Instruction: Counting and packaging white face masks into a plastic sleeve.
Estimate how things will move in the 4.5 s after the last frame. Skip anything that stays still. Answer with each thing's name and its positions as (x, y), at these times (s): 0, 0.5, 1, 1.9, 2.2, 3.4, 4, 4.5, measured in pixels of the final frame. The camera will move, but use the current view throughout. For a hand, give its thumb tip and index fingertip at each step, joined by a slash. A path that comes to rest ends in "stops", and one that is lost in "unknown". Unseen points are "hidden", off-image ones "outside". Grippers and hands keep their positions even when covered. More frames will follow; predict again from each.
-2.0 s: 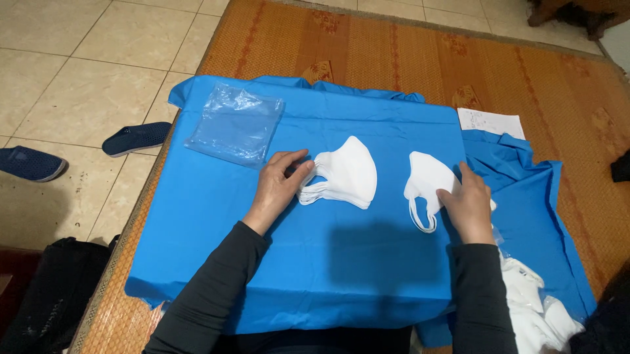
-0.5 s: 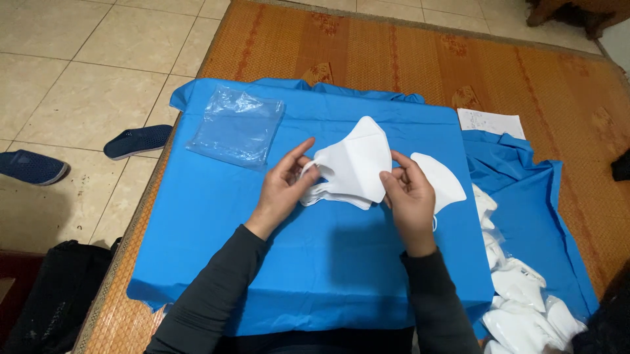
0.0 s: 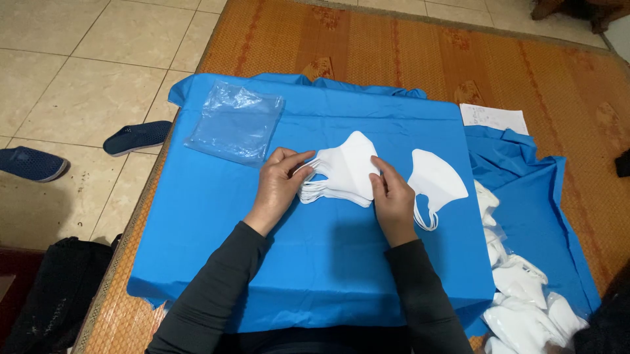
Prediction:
white face mask: (436, 180) (436, 180) (436, 180) (431, 177) (432, 174) (359, 160) (349, 167) (347, 168)
right hand: (373, 174)/(373, 156) (373, 179)/(363, 167) (376, 177)/(369, 166) (443, 194)/(463, 166) (442, 194)/(464, 166) (386, 176)/(391, 156) (374, 177)/(372, 160) (374, 179)/(366, 166)

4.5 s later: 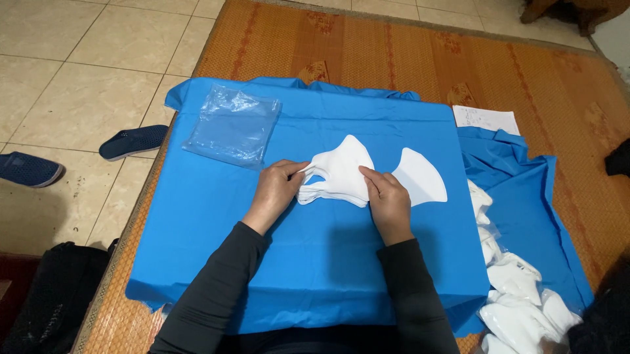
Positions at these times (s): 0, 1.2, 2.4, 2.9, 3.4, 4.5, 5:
stack of white face masks: (343, 187) (343, 187) (343, 187) (346, 175) (350, 174) (347, 212) (343, 210)
white face mask: (420, 179) (412, 161) (343, 169) (346, 169) hidden hidden hidden
left hand: (303, 175)/(310, 162) (330, 188)/(327, 150) (308, 176)/(309, 156) (348, 156)/(322, 144) (352, 172)/(334, 158) (331, 227)/(328, 195) (333, 227)/(327, 196)
right hand: (370, 179)/(361, 167) (432, 179)/(431, 176) (369, 179)/(364, 164) (368, 179)/(363, 164) (367, 184)/(380, 159) (336, 237)/(358, 191) (338, 237)/(360, 196)

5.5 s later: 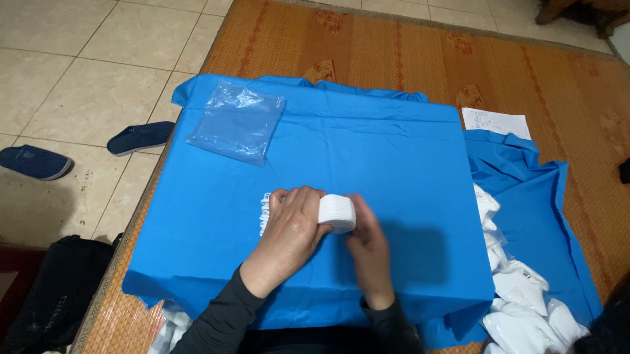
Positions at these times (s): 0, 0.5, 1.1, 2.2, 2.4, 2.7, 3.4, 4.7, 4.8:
stack of white face masks: (334, 212) (332, 216) (333, 216) (330, 219) (328, 223) (321, 227) (318, 213) (321, 208) (320, 207)
clear plastic sleeve: (237, 122) (237, 122) (237, 122) (251, 133) (298, 147) (334, 160) (333, 155) (317, 160) (315, 159)
left hand: (329, 227)/(327, 199) (326, 238)/(323, 197) (291, 238)/(288, 204) (222, 143)/(223, 135) (271, 157)/(271, 149) (307, 179)/(307, 166) (303, 170)/(300, 170) (304, 184)/(280, 157) (306, 183)/(285, 166)
right hand: (352, 246)/(359, 198) (345, 229)/(349, 200) (355, 218)/(362, 193) (351, 219)/(359, 193) (347, 225)/(354, 197) (336, 222)/(339, 191) (334, 209)/(321, 195) (342, 202)/(339, 188) (342, 201)/(339, 187)

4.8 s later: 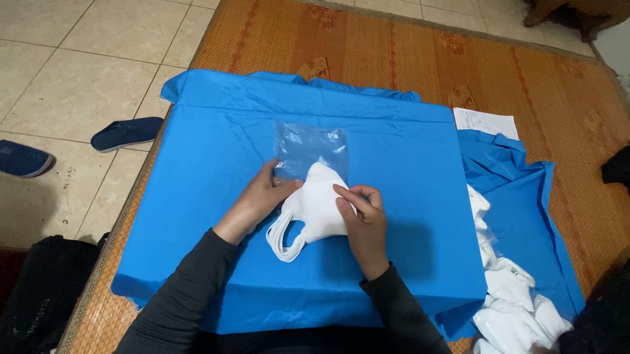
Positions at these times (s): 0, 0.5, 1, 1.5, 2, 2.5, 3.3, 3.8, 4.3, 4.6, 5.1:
stack of white face masks: (316, 206) (312, 205) (310, 202) (314, 200) (317, 189) (314, 172) (307, 143) (307, 146) (307, 149) stops
left hand: (301, 182)/(279, 164) (294, 193)/(298, 180) (284, 187)/(293, 177) (287, 184)/(294, 180) (287, 191)/(287, 172) (279, 190)/(279, 165) (282, 193)/(279, 151) (291, 189)/(302, 169) (290, 180)/(277, 147) (286, 185)/(283, 165) (287, 183)/(278, 145)
right hand: (338, 200)/(335, 185) (311, 247)/(328, 181) (337, 207)/(318, 182) (343, 203)/(314, 180) (345, 190)/(303, 171) (331, 184)/(297, 154) (307, 162)/(292, 127) (311, 177)/(303, 143) (308, 181)/(307, 146) (310, 186)/(309, 154) (308, 209)/(302, 184)

